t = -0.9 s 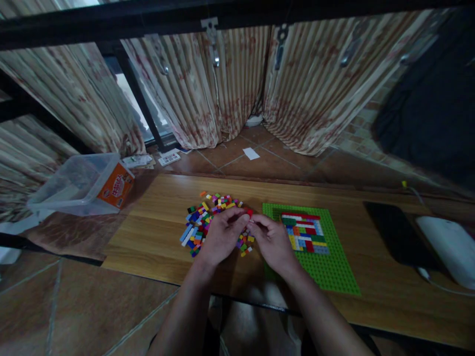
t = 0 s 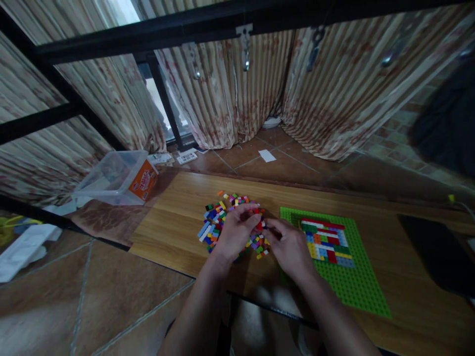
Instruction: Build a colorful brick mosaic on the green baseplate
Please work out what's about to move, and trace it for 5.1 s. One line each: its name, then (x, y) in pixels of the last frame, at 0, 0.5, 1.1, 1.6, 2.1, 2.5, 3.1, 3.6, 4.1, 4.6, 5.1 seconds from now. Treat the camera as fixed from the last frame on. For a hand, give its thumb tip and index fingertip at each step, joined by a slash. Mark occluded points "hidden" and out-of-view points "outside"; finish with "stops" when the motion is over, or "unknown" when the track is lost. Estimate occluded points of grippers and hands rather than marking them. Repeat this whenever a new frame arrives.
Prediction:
long red brick: (257, 212) (270, 218) (336, 225) (324, 229) (328, 229) (321, 231) (320, 230) hidden hidden hidden hidden
left hand: (261, 215)/(260, 208) (274, 221)/(269, 216) (300, 231)/(302, 221) (301, 234)/(306, 223) (302, 237)/(307, 223) (298, 234)/(303, 223) (298, 247)/(306, 231) (302, 247)/(303, 230) (302, 249)/(304, 230) (241, 203)/(240, 190) (205, 198)/(203, 190)
right hand: (265, 229)/(260, 223) (282, 222)/(274, 217) (353, 231)/(347, 229) (337, 231)/(331, 230) (340, 232)/(334, 229) (321, 234)/(316, 232) (319, 232)/(313, 231) (318, 232)/(314, 233) (328, 227)/(325, 225) (309, 230)/(303, 228) (237, 264)/(232, 253)

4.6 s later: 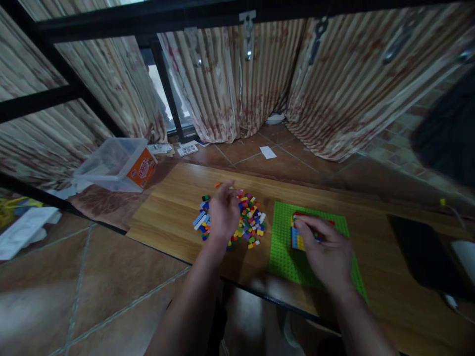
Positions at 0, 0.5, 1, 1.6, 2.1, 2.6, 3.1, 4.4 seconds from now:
light blue brick: hidden hidden hidden (207, 199) (278, 218) (326, 220) (321, 219) hidden
left hand: (235, 195)/(236, 181) (201, 188)/(199, 180) (198, 203)/(202, 198) (212, 201)/(214, 201) (278, 222)/(287, 218) (293, 229)/(300, 217) (292, 233)/(300, 223) (292, 235)/(299, 225)
right hand: (298, 223)/(293, 221) (228, 252)/(224, 241) (233, 242)/(232, 234) (244, 230)/(238, 226) (281, 218)/(278, 215) (329, 222)/(323, 218) (326, 220)/(318, 218) (318, 218)/(314, 214)

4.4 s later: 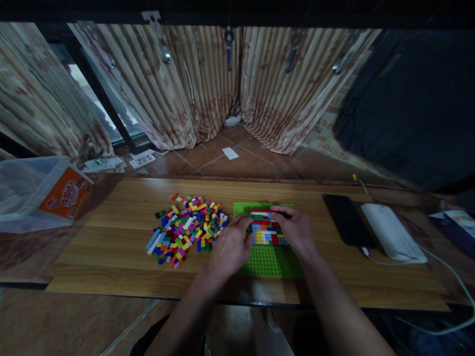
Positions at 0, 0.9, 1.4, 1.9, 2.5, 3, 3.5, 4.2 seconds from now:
dark blue brick: hidden (224, 228) (224, 228) (227, 219) (256, 219) hidden hidden hidden
left hand: (251, 234)/(256, 223) (189, 225)/(197, 220) (219, 229)/(228, 225) (228, 224)/(235, 219) (257, 222)/(252, 207) (248, 223)/(250, 215) (248, 226)/(252, 218) (250, 231)/(255, 223)
right hand: (272, 212)/(269, 209) (282, 206)/(283, 202) (275, 207)/(274, 205) (279, 205)/(277, 202) (263, 219)/(257, 218) (268, 214)/(265, 217) (268, 215)/(263, 217) (268, 214)/(266, 213)

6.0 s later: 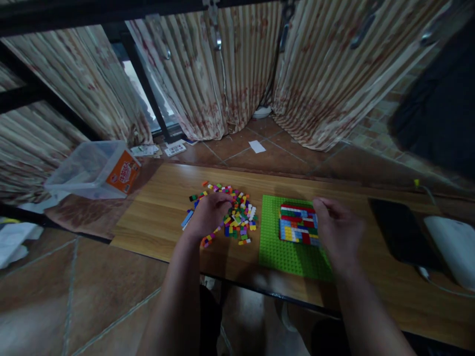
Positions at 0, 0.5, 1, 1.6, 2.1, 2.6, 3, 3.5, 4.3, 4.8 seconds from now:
small lime green brick: hidden hidden hidden hidden hidden (240, 213) (302, 196) (303, 212) (298, 214) (298, 214)
left hand: (231, 205)/(236, 203) (224, 201)/(229, 202) (205, 195)/(210, 195) (201, 198)/(208, 199) (227, 211)/(222, 223) (239, 216)/(236, 226) (241, 208)/(231, 219) (244, 208)/(235, 219) (241, 206)/(237, 217) (240, 206)/(237, 216)
right hand: (317, 201)/(312, 203) (237, 238)/(234, 232) (221, 242)/(217, 237) (210, 232)/(204, 227) (227, 216)/(224, 211) (240, 218)/(236, 210) (302, 200)/(304, 192) (308, 214)/(301, 212) (305, 215)/(296, 215) (304, 215)/(296, 216)

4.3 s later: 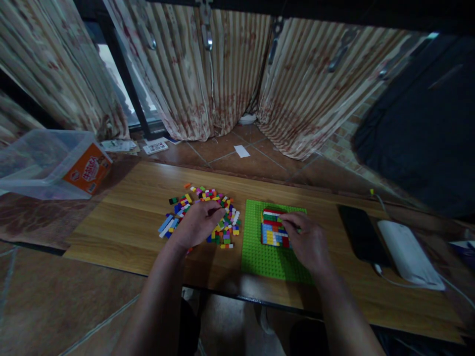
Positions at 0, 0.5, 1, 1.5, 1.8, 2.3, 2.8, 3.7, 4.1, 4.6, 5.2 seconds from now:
small white brick: hidden hidden hidden hidden hidden hidden hidden (235, 213) (234, 213) (244, 206) (298, 216)
left hand: (225, 211)/(220, 223) (224, 211)/(221, 221) (224, 210)/(219, 221) (222, 210)/(219, 221) (222, 210)/(216, 222) (224, 212)/(219, 223) (219, 210)/(214, 221) (208, 225)/(217, 225) (211, 220)/(217, 223) (212, 215)/(217, 219) (218, 214)/(220, 215)
right hand: (285, 220)/(277, 221) (285, 221)/(278, 221) (285, 223)/(279, 224) (295, 219)/(289, 219) (286, 213)/(287, 208) (280, 214)/(280, 210) (286, 213)/(285, 207) (235, 218)/(235, 212) (235, 217)/(233, 215) (245, 210)/(241, 206) (300, 218)/(298, 217)

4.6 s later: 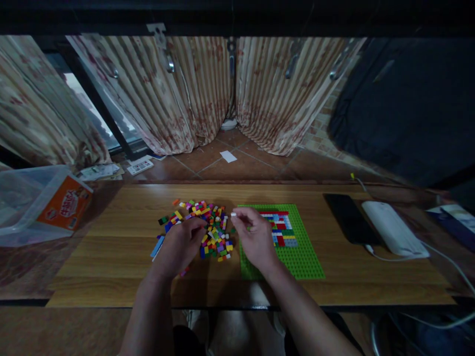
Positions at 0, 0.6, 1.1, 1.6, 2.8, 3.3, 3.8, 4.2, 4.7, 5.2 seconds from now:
small white brick: (234, 215) (288, 213) (283, 215) hidden hidden hidden hidden hidden hidden hidden
left hand: (204, 230)/(210, 232) (210, 227)/(213, 228) (213, 225)/(215, 228) (211, 225)/(214, 228) (207, 226)/(214, 226) (194, 226)/(203, 225) (157, 229)/(163, 227) (168, 222)/(174, 217) (177, 222)/(185, 215) (187, 207)/(186, 205)
right hand: (235, 218)/(232, 215) (290, 215)/(289, 214) (290, 216)/(282, 217) (293, 210)/(290, 211) (293, 203)/(288, 209) (247, 228)/(243, 226) (221, 253)/(217, 244) (223, 240)/(221, 238) (232, 237)/(227, 238) (230, 235)/(226, 234)

